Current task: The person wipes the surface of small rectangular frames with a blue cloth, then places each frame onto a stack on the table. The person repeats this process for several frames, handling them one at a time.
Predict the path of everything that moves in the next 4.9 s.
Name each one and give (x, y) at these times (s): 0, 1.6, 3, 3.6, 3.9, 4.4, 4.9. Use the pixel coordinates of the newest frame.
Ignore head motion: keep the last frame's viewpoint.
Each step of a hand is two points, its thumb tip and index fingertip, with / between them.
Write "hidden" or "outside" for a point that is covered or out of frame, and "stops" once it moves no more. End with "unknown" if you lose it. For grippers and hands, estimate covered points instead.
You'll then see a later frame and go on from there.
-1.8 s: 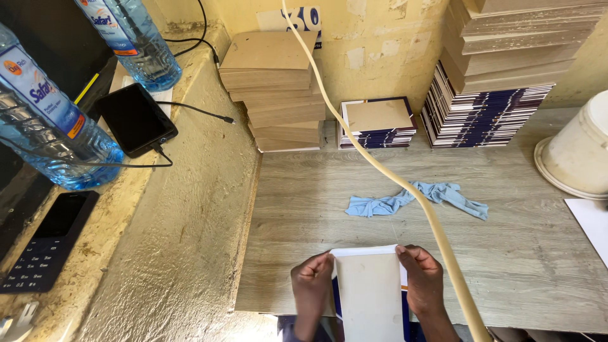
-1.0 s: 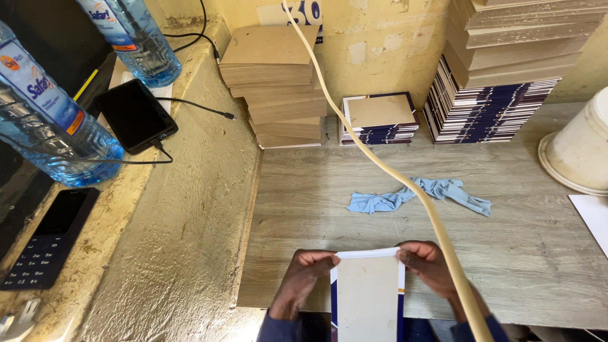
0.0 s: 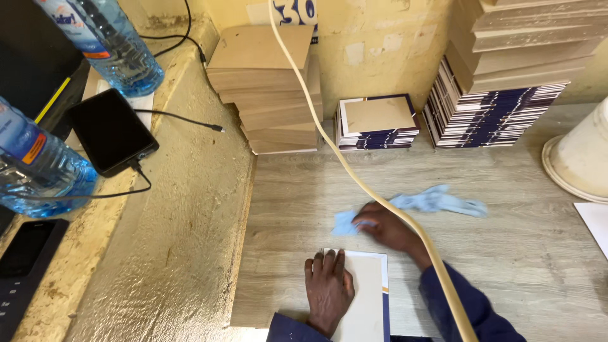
cardboard cover with navy and white border: (359, 302) (367, 317) (366, 316) (371, 311) (369, 311) (365, 310) (355, 295)
light blue cloth: (407, 203) (348, 198) stops
left hand: (346, 276)/(342, 256) outside/(358, 312) (332, 286)/(327, 283) (325, 281)/(331, 271) (329, 279)/(337, 276) (330, 272)/(336, 273) (333, 266)/(337, 244)
right hand: (357, 231)/(352, 229) (388, 283)/(400, 298) (393, 273)/(390, 281) (406, 272)/(405, 279) (408, 273)/(408, 278) (385, 264)/(382, 271) (358, 272)/(366, 256)

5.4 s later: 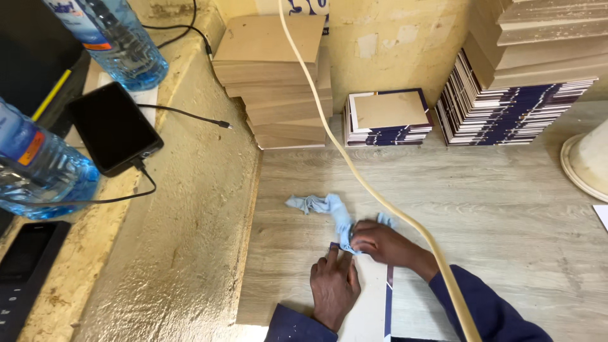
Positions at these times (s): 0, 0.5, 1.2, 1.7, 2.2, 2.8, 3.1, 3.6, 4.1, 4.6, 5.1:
cardboard cover with navy and white border: (363, 296) (362, 300) (367, 302) (404, 318) (434, 331) (383, 330) (390, 334) (395, 338) (358, 292) (391, 264) (387, 274)
light blue cloth: (340, 217) (347, 226) (321, 207) stops
left hand: (353, 268)/(351, 258) (353, 270)/(350, 254) (347, 288)/(336, 265) (311, 273)/(328, 269) (322, 291)/(343, 283) (355, 279)/(365, 270) (355, 282)/(345, 311) (359, 292)/(384, 291) (282, 270)/(309, 267) (392, 326)/outside (401, 333)/(405, 340)
right hand: (359, 247)/(362, 250) (386, 260)/(387, 268) unknown

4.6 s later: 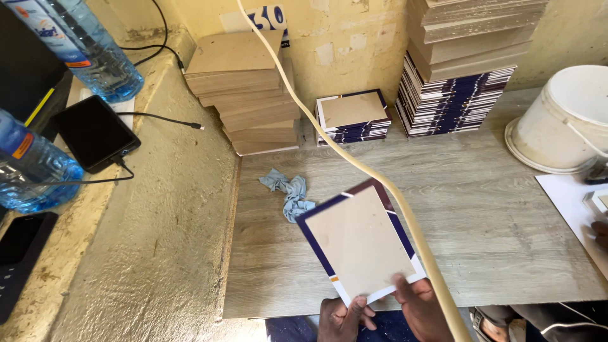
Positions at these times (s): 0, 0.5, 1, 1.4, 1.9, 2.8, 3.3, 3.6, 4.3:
cardboard cover with navy and white border: (360, 244) (357, 253) (362, 252) (372, 243) (386, 267) (352, 110) stops
left hand: (365, 301)/(374, 321) (372, 304)/(379, 313) (362, 304)/(364, 328) (349, 299)/(366, 318) (350, 302)/(356, 334) (331, 274)/(335, 276) (362, 252)/(368, 248) (369, 277)/(375, 275) (409, 281)/(426, 288)
right hand: (397, 282)/(407, 308) (388, 291)/(384, 306) (402, 289)/(394, 296) (406, 281)/(396, 289) (413, 278)/(426, 290) (350, 134)/(333, 117) (337, 159)/(334, 162) (335, 174)/(334, 178) (497, 311)/(477, 282)

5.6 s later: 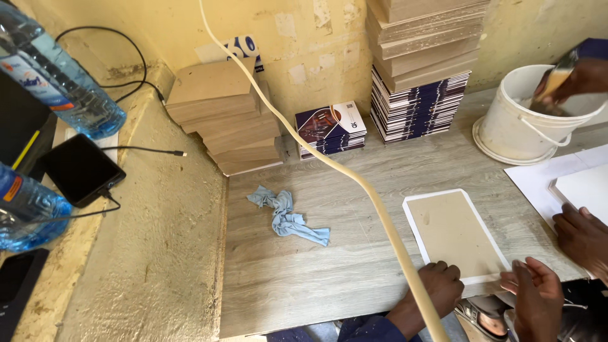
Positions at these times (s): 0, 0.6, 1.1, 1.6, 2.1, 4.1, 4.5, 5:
light blue cloth: (285, 217) (285, 217) (285, 217) (285, 217) (285, 217) (311, 222) (293, 221) (324, 218)
cardboard cover with white paper edges: (454, 237) (455, 235) (465, 216) (342, 312) (346, 272) (341, 273) (342, 275) (345, 269)
left hand: (459, 296)/(455, 294) (457, 286)/(458, 292) (410, 272)/(414, 274) (314, 310)/(307, 303) (324, 254)/(319, 244) (327, 269)/(324, 248) (330, 271)/(325, 254) (354, 283)/(340, 282)
right hand: (517, 266)/(526, 264) (529, 279)/(534, 276) (515, 249)/(515, 244) (359, 282)/(377, 289) (339, 259)/(347, 239) (349, 231)/(361, 233) (325, 245)/(321, 249) (376, 231)/(379, 227)

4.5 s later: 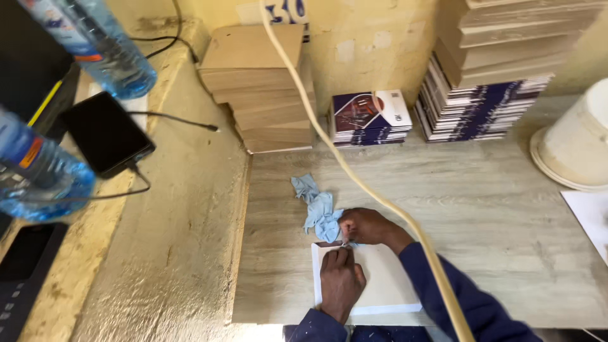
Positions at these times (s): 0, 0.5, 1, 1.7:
light blue cloth: (321, 211) (355, 213) (359, 210) (359, 210)
left hand: (353, 270)/(351, 251) (375, 286)/(360, 281) unknown
right hand: (350, 240)/(345, 245) (406, 235)/(410, 232) (410, 224)/(401, 201) (397, 255)/(394, 250)

